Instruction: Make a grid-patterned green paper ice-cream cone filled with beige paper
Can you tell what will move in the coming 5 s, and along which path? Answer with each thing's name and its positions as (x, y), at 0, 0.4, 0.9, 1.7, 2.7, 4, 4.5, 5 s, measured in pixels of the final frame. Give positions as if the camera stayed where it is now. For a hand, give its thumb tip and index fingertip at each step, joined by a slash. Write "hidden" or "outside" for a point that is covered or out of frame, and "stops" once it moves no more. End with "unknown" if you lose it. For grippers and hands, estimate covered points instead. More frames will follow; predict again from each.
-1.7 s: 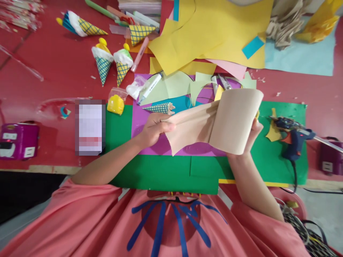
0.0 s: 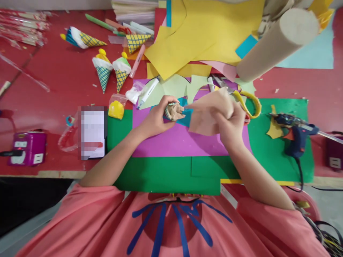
piece of beige tissue paper: (210, 113) (203, 113) (189, 116) (193, 122) (191, 118) (195, 127) (196, 126) (195, 112)
grid-patterned green paper cone: (170, 111) (181, 120) (178, 127) (182, 126) (182, 127) (186, 128) (188, 129) (186, 121)
left hand: (173, 119)/(176, 103) (182, 129)/(187, 112) (181, 129)/(183, 119) (183, 130)/(185, 117) (178, 128)/(184, 116) (186, 133)/(191, 117) (190, 132)/(192, 118) (190, 129)/(189, 110)
right hand: (210, 112)/(214, 113) (199, 121)/(201, 124) (191, 137)/(182, 126) (193, 127)/(185, 126) (193, 131)/(187, 127) (191, 127)/(192, 129) (192, 127)/(192, 130) (196, 129)/(185, 119)

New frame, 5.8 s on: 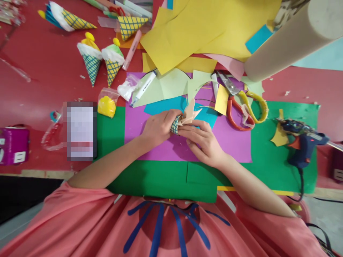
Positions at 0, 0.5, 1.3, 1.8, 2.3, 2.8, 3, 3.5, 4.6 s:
piece of beige tissue paper: (189, 116) (192, 116) (183, 126) (180, 124) hidden hidden hidden hidden (183, 124)
grid-patterned green paper cone: (175, 126) (183, 133) (178, 126) (175, 125) (183, 129) (183, 132) (183, 134) (183, 128) (178, 126)
left hand: (176, 122)/(180, 116) (186, 128)/(187, 122) (176, 125)/(181, 116) (175, 124)/(179, 117) (183, 134)/(186, 119) (186, 136)/(188, 123) (187, 137)/(189, 124) (181, 125)/(186, 116) (181, 125)/(181, 118)
right hand: (190, 140)/(176, 134) (188, 131)/(195, 113) (187, 139)/(180, 131) (185, 145)/(174, 130) (187, 133)/(185, 133) (188, 133)/(188, 136) (188, 135)/(187, 138) (183, 135)/(187, 137) (192, 136)/(179, 131)

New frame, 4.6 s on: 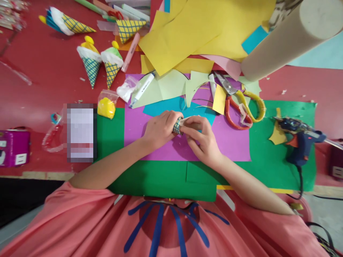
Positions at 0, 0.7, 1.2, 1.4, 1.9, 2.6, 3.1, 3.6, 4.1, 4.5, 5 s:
piece of beige tissue paper: (181, 124) (181, 123) (181, 117) (179, 124) (177, 123) (178, 126) (179, 130) (183, 138) (188, 123) (187, 124) hidden
grid-patterned green paper cone: (177, 126) (177, 124) (175, 120) (174, 124) (174, 123) (175, 126) (177, 130) (180, 140) (182, 121) stops
left hand: (180, 125)/(180, 118) (177, 125)/(181, 116) (177, 128)/(185, 107) (176, 127)/(183, 117) (176, 124)/(178, 116) (178, 125)/(180, 118) (184, 130)/(183, 121) (187, 138)/(190, 130) (185, 125)/(183, 106) (184, 124)/(186, 108) (182, 123)/(186, 109)
right hand: (190, 135)/(178, 131) (188, 141)/(177, 127) (191, 138)/(177, 124) (189, 142)/(174, 130) (190, 141)/(176, 124) (188, 135)/(174, 130) (180, 130)/(185, 127) (179, 141)/(170, 125) (184, 124)/(181, 111) (185, 124)/(182, 117) (186, 124)/(182, 120)

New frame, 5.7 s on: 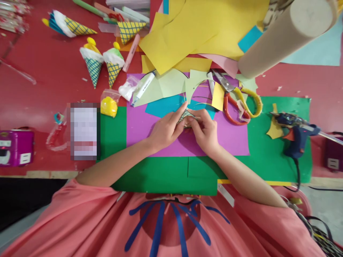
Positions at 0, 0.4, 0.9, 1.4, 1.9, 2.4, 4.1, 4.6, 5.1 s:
piece of beige tissue paper: hidden hidden (189, 122) (187, 120) (181, 116) (176, 121) (173, 114) (177, 113) (179, 112)
grid-patterned green paper cone: (186, 116) (187, 117) (186, 122) (182, 122) (175, 118) (171, 122) (167, 115) (170, 116) (170, 115)
left hand: (185, 122)/(188, 103) (183, 120)/(190, 104) (190, 132)/(191, 107) (182, 128)/(189, 111) (179, 125)/(179, 108) (175, 121)/(175, 117) (172, 123)/(174, 109) (171, 122)/(173, 107) (172, 122)/(171, 104)
right hand: (189, 119)/(185, 114) (187, 120)/(186, 114) (189, 120)/(191, 118) (187, 120)/(195, 117) (188, 130)/(179, 121) (179, 136)/(172, 128) (226, 123)/(221, 115) unknown

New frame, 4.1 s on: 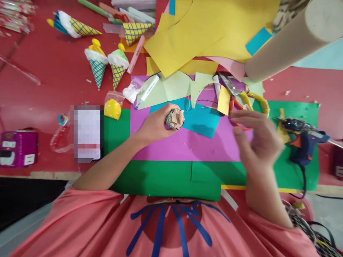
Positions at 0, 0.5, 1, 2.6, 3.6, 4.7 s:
piece of beige tissue paper: (177, 118) (181, 117) (183, 116) (182, 117) (180, 123) (181, 126)
grid-patterned green paper cone: (171, 119) (174, 119) (174, 118) (173, 120) (174, 126) (175, 127)
dark blue hot glue gun: (307, 138) (308, 139) (310, 141) (239, 126) stops

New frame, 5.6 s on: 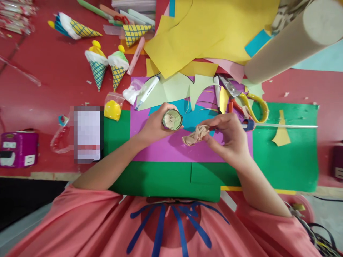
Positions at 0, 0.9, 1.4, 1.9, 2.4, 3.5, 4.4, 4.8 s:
piece of beige tissue paper: (196, 135) (189, 148) stops
dark blue hot glue gun: (238, 126) (245, 125) (229, 128) (221, 125) (218, 126) (219, 134) (218, 130) (218, 129)
left hand: (181, 127)/(174, 113) (183, 128)/(174, 117) (185, 133)/(177, 118) (185, 133)/(177, 118) (182, 132)/(178, 118) (172, 126)/(177, 117) (178, 132)/(178, 122) (181, 131)/(178, 122)
right hand: (202, 136)/(206, 129) (233, 140)/(242, 138) (219, 135)/(215, 137) (204, 129)/(207, 138) (200, 133)/(208, 143) (205, 141)/(210, 145) (198, 139)/(197, 136) (199, 135)/(198, 135)

